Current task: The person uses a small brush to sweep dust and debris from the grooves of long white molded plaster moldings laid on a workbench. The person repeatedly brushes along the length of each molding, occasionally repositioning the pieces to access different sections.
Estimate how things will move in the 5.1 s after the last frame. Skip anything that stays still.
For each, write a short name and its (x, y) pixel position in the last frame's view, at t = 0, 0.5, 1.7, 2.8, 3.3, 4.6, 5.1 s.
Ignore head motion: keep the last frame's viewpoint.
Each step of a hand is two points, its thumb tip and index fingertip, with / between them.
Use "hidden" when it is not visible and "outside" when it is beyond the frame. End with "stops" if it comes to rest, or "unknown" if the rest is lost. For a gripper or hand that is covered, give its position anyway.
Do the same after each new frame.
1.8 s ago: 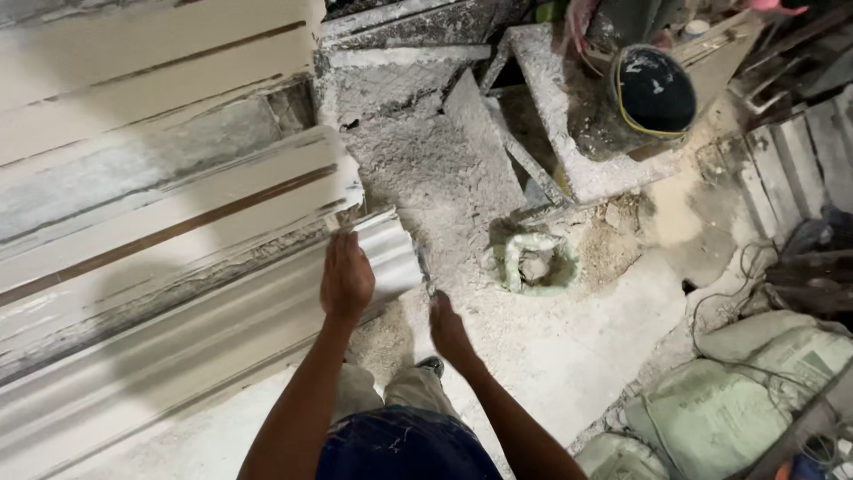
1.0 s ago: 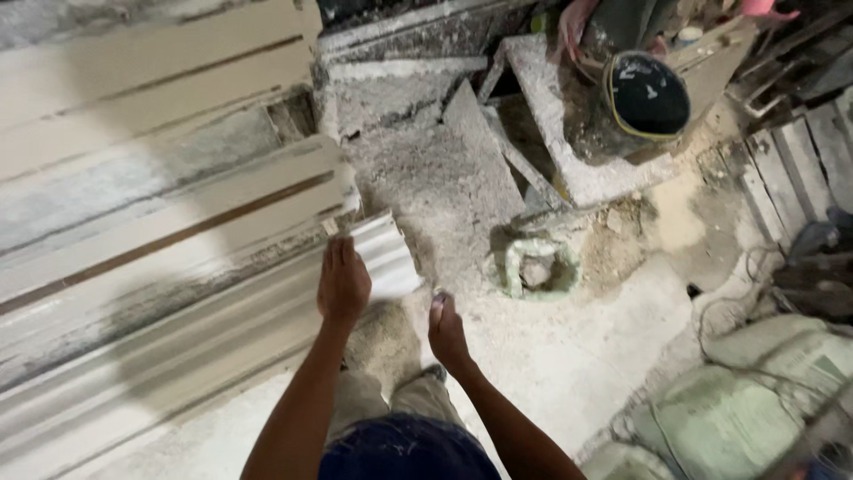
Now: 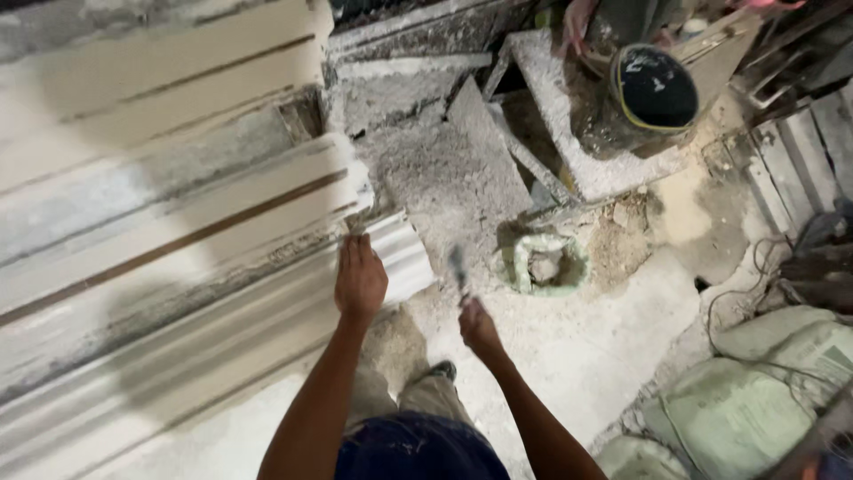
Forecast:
small metal scraper with purple handle: (460, 275) (458, 272) (451, 231) (301, 350) outside outside outside
left hand: (372, 249)/(361, 230) (372, 251)/(362, 233) (380, 250)/(369, 230) (273, 409)/(291, 394) outside outside outside
right hand: (459, 294)/(453, 302) (476, 293)/(473, 280) (466, 249)/(463, 242) (341, 366)/(330, 375) outside outside outside

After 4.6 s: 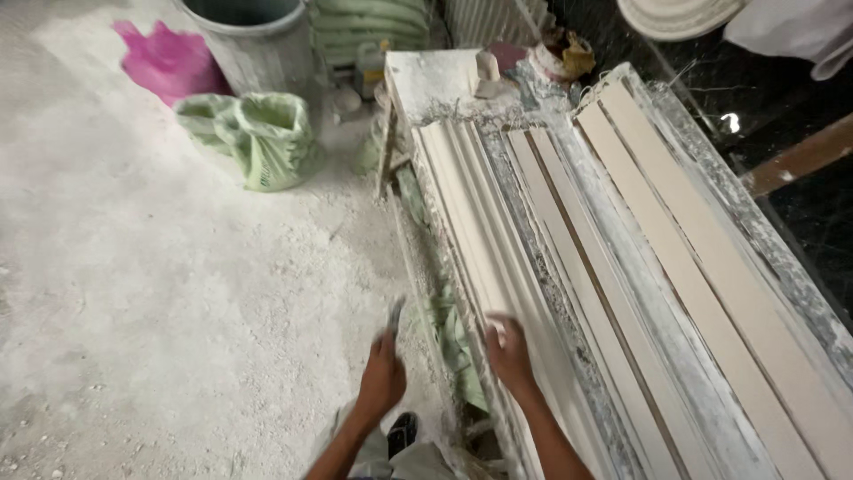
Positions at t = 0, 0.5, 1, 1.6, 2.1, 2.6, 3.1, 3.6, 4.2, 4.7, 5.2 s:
small metal scraper with purple handle: (393, 324) (419, 226) (410, 198) (402, 199) (392, 167) (390, 208) (405, 282) (409, 308) (411, 335) (416, 321) (429, 367)
left hand: (395, 362)/(389, 329) (424, 247)/(417, 223) (410, 224)/(405, 199) (394, 216)/(395, 188) (390, 196)/(391, 180) (370, 220)/(378, 209) (382, 275)/(391, 284) (391, 296)/(392, 304) (395, 325)/(397, 335) (397, 316)/(403, 326) (408, 356)/(413, 369)
right hand: (489, 332)/(488, 321) (441, 240)/(457, 219) (439, 236)/(456, 216) (435, 232)/(451, 213) (430, 235)/(448, 216) (441, 265)/(458, 246) (438, 405)/(467, 414) (426, 401)/(440, 416) (415, 417)/(420, 416) (411, 451)/(418, 447) (409, 439)/(414, 438)

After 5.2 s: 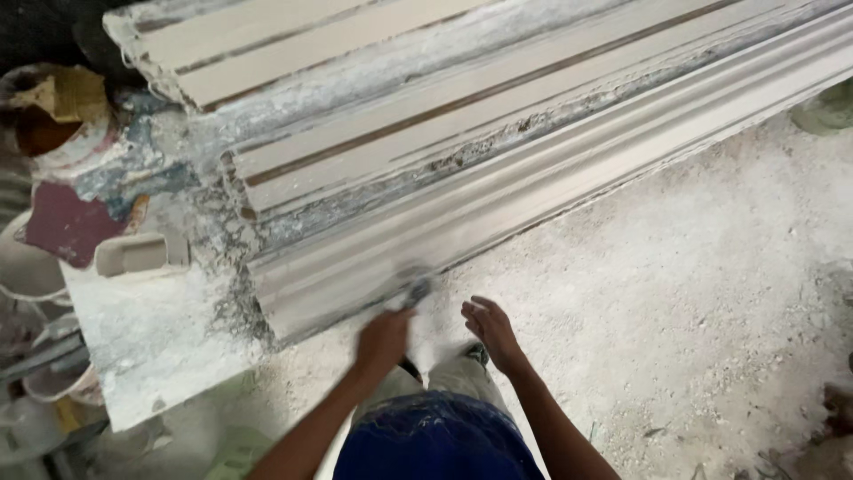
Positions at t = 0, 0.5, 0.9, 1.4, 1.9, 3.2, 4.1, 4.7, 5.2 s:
small metal scraper with purple handle: (413, 296) (474, 270) (474, 268) (532, 253) (571, 238) (654, 208) (689, 198) (647, 203) (678, 195)
left hand: (406, 322)/(417, 313) (464, 294)/(470, 288) (472, 291)/(474, 286) (531, 271)/(531, 270) (558, 264)/(557, 263) (648, 231)/(645, 228) (677, 221)/(677, 216) (651, 222)/(649, 219) (679, 215)/(676, 213)
right hand: (480, 306)/(473, 297) (508, 309)/(501, 301) (532, 302)/(523, 295) (610, 280)/(596, 275) (611, 266)/(597, 262) (670, 235)/(644, 233) (706, 225)/(683, 222) (695, 238)/(677, 235) (733, 228)/(712, 223)

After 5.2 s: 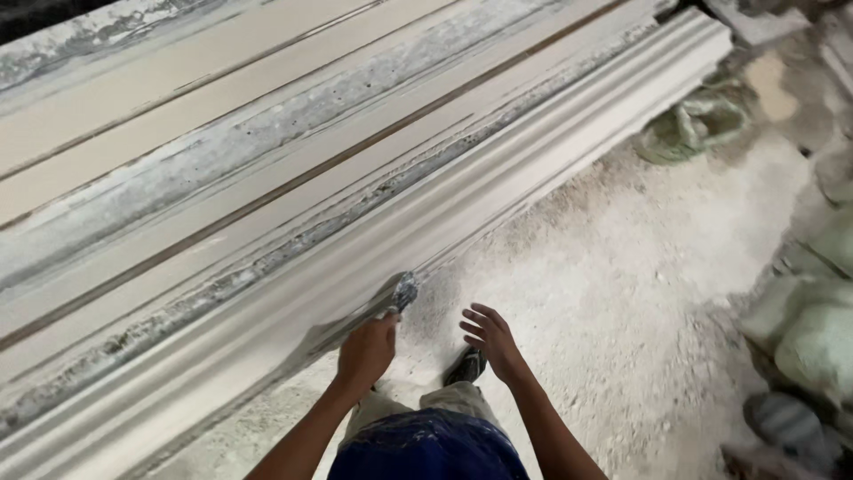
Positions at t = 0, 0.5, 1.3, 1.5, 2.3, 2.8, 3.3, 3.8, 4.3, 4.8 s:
small metal scraper with purple handle: (401, 299) (442, 279) (461, 268) (430, 288) (463, 272) (510, 244) (548, 226) (533, 233) (533, 243) (586, 217)
left hand: (400, 324)/(405, 319) (428, 312)/(431, 302) (437, 309)/(446, 296) (436, 307)/(442, 297) (470, 293)/(472, 285) (506, 267)/(508, 259) (530, 262)/(532, 247) (530, 260)/(531, 250) (528, 267)/(530, 256) (577, 244)/(578, 233)
right hand: (482, 315)/(473, 305) (510, 288)/(498, 281) (512, 298)/(501, 292) (511, 301)/(501, 295) (537, 303)/(526, 297) (571, 265)/(558, 263) (570, 253)/(556, 249) (563, 259)/(552, 255) (572, 256)/(560, 252) (595, 240)/(580, 239)

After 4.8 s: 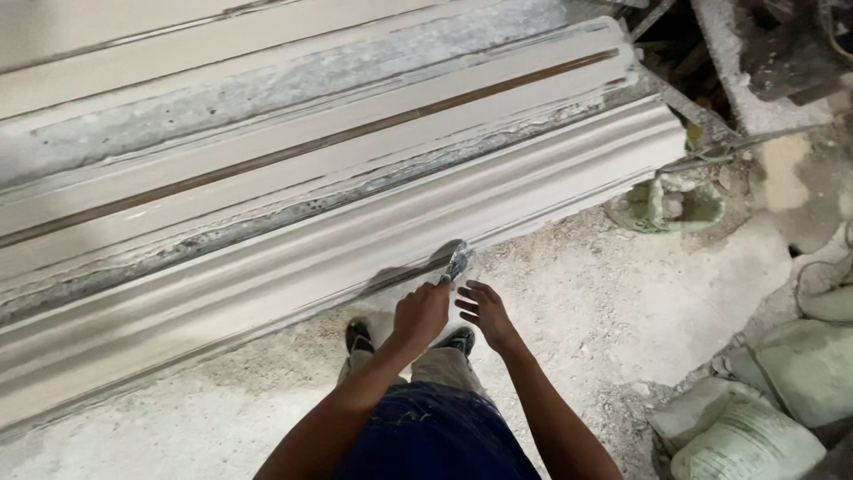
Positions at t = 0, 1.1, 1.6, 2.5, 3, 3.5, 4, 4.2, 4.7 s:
small metal scraper with purple handle: (453, 268) (453, 266) (488, 249) (452, 267) (514, 244) (456, 265) (462, 268) (504, 256) (497, 249)
left hand: (432, 297)/(441, 284) (453, 287)/(456, 280) (473, 273)/(479, 267) (466, 289)/(458, 290) (506, 270)/(492, 275) (453, 288)/(460, 276) (460, 298)/(465, 284) (492, 283)/(492, 273) (485, 280)/(489, 273)
right hand: (477, 291)/(468, 284) (516, 284)/(503, 281) (527, 284)/(514, 282) (553, 303)/(541, 298) (555, 315)/(543, 308) (537, 298)/(526, 290) (512, 275)/(501, 270) (512, 268)/(498, 267) (548, 269)/(531, 264)

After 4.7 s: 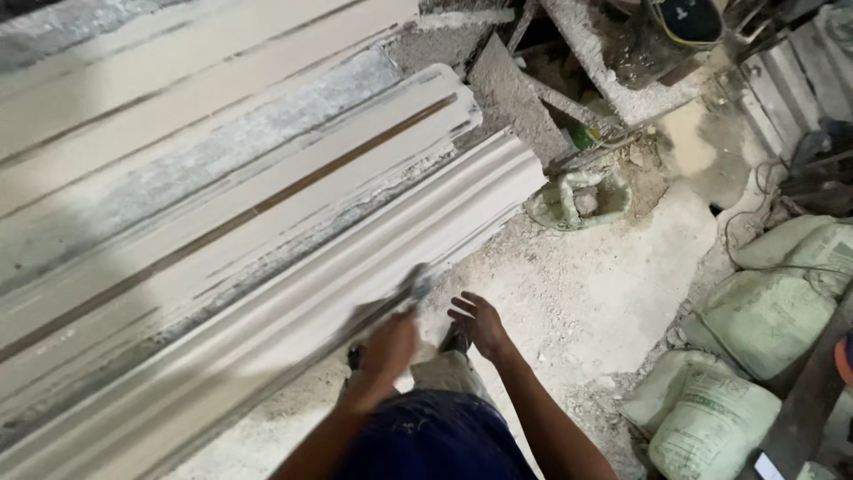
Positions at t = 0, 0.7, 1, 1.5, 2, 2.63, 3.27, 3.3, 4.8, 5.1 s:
small metal scraper with purple handle: (417, 293) (414, 297) (420, 302) (450, 277) (472, 261) (500, 245) (522, 223) (520, 223) outside outside
left hand: (410, 327)/(415, 318) (411, 332)/(410, 335) (419, 335)/(420, 328) (448, 306)/(450, 296) (464, 292)/(465, 284) (487, 271)/(486, 268) (515, 251)/(515, 241) (516, 250)/(515, 240) outside outside
right hand: (476, 297)/(462, 293) (529, 194)/(521, 199) (521, 191)/(520, 192) (527, 198)/(528, 200) (524, 205)/(523, 208) (533, 215)/(517, 222) (555, 227)/(536, 228) (554, 228)/(536, 230) (376, 389)/(371, 377) outside

